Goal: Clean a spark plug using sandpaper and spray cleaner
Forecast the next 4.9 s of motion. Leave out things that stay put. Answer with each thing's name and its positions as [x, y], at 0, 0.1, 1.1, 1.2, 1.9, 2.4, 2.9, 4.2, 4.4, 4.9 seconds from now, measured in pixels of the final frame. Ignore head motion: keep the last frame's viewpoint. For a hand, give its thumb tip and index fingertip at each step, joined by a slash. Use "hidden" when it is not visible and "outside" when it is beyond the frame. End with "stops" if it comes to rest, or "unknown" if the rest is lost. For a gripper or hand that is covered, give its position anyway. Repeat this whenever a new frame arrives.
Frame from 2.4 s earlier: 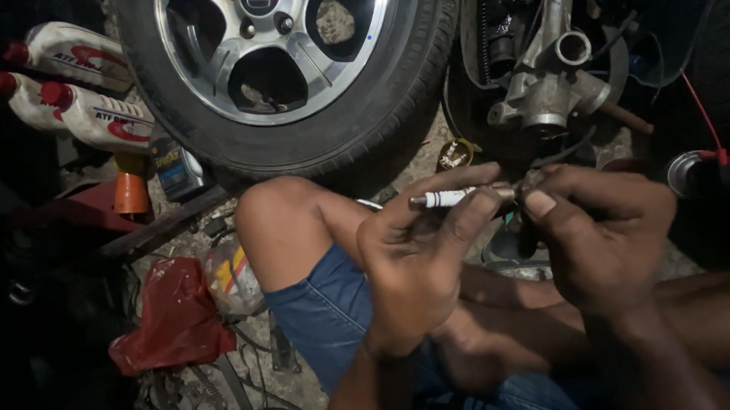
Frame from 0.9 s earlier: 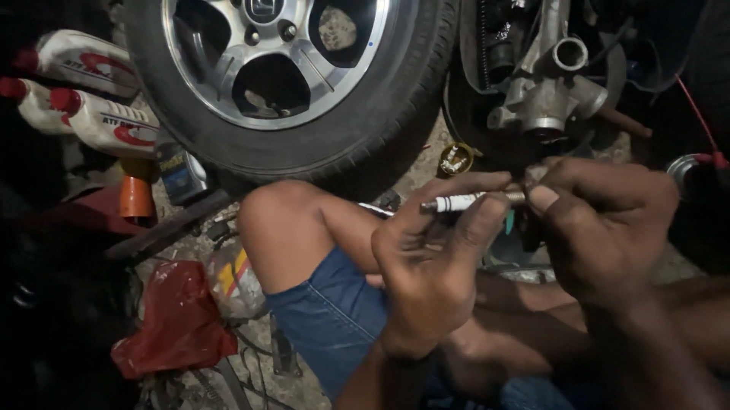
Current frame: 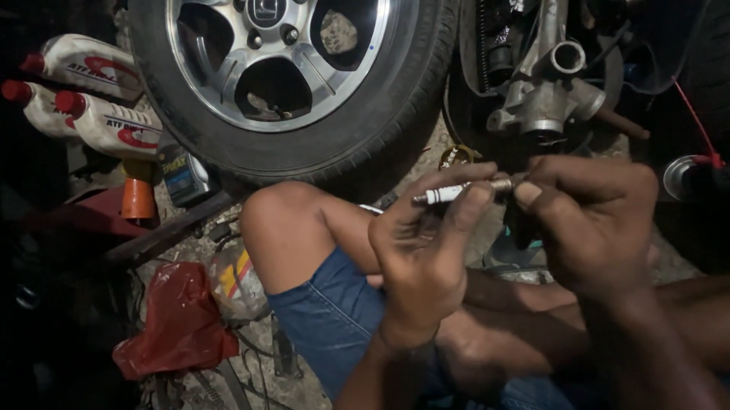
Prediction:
white ceramic spark plug: [462, 192] [459, 190] [439, 192] [445, 192] [457, 190] [455, 190] [452, 186] [451, 151] [495, 161] [588, 175]
small dark piece of sandpaper: [519, 182] [516, 180] [552, 184] [550, 173] [521, 168] [520, 167] [518, 166] [509, 177] hidden hidden
spray can with red straw: [689, 180] [689, 180] [689, 180] [689, 180] [689, 180] [689, 180] [689, 180] [689, 180] [689, 180] [696, 160]
left hand: [481, 199]/[483, 172] [478, 195]/[478, 168] [442, 194]/[459, 171] [454, 198]/[457, 166] [471, 198]/[474, 174] [466, 198]/[472, 175] [464, 196]/[447, 192] [457, 149]/[448, 148] [501, 155]/[492, 149] [586, 171]/[594, 157]
right hand: [528, 195]/[522, 214] [529, 187]/[517, 204] [566, 201]/[614, 194] [546, 199]/[560, 129] [524, 185]/[527, 166] [527, 182]/[530, 166] [533, 174]/[524, 164] [500, 189]/[511, 185] [516, 175]/[530, 168] [646, 149]/outside

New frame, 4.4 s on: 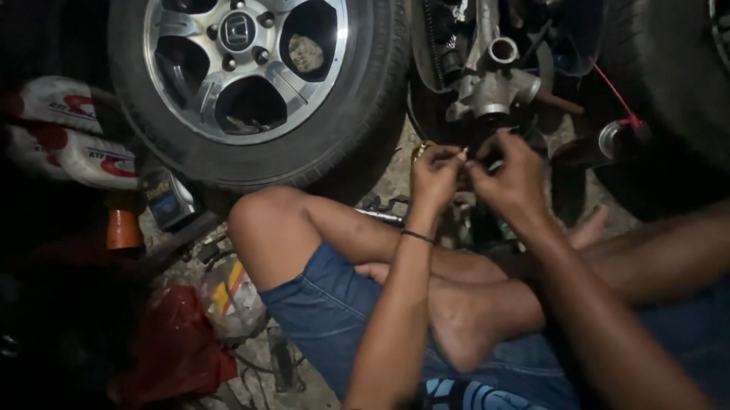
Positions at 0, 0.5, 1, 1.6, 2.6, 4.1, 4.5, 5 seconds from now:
white ceramic spark plug: [456, 157] [532, 157] hidden hidden [420, 154] [416, 159] [416, 159] [422, 155]
spray can with red straw: [618, 141] [610, 130] [564, 134] [552, 114] [463, 182] [467, 184] [474, 181] [499, 170]
left hand: [460, 151]/[452, 148] [530, 153]/[535, 141] [458, 121]/[462, 110] [418, 134]/[414, 126] [416, 147]/[420, 151] [413, 149]/[404, 150] [417, 152]/[412, 148] [419, 145]/[418, 132]
right hand: [472, 163]/[482, 154] [573, 128]/[653, 97] [602, 137]/[637, 107] [497, 152]/[551, 93] [444, 190]/[446, 167] [448, 197]/[451, 167] [453, 189]/[459, 163] [472, 185]/[482, 148]

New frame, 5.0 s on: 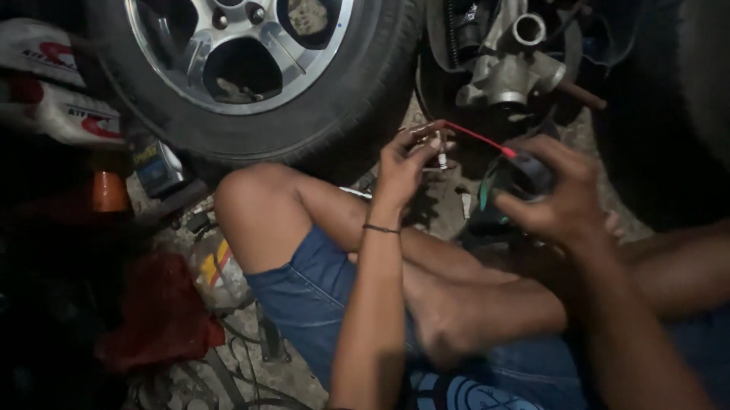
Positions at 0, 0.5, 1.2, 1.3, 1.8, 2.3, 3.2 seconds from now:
white ceramic spark plug: [440, 151] [444, 146] [438, 144] [438, 144] [425, 148] [408, 152] [409, 161]
spray can with red straw: [528, 182] [568, 190] [568, 199] [570, 199] [577, 196] [551, 187] [554, 164]
left hand: [438, 141]/[438, 125] [434, 143]/[447, 127] [430, 148]/[440, 130] [431, 149]/[441, 132] [421, 149]/[422, 140] [410, 156]/[408, 152] [411, 151]/[403, 145]
right hand: [495, 195]/[511, 154] [533, 214]/[541, 160] [534, 231]/[540, 173] [534, 229]/[543, 173] [535, 219]/[547, 170] [531, 207]/[541, 159] [526, 183]/[543, 142]

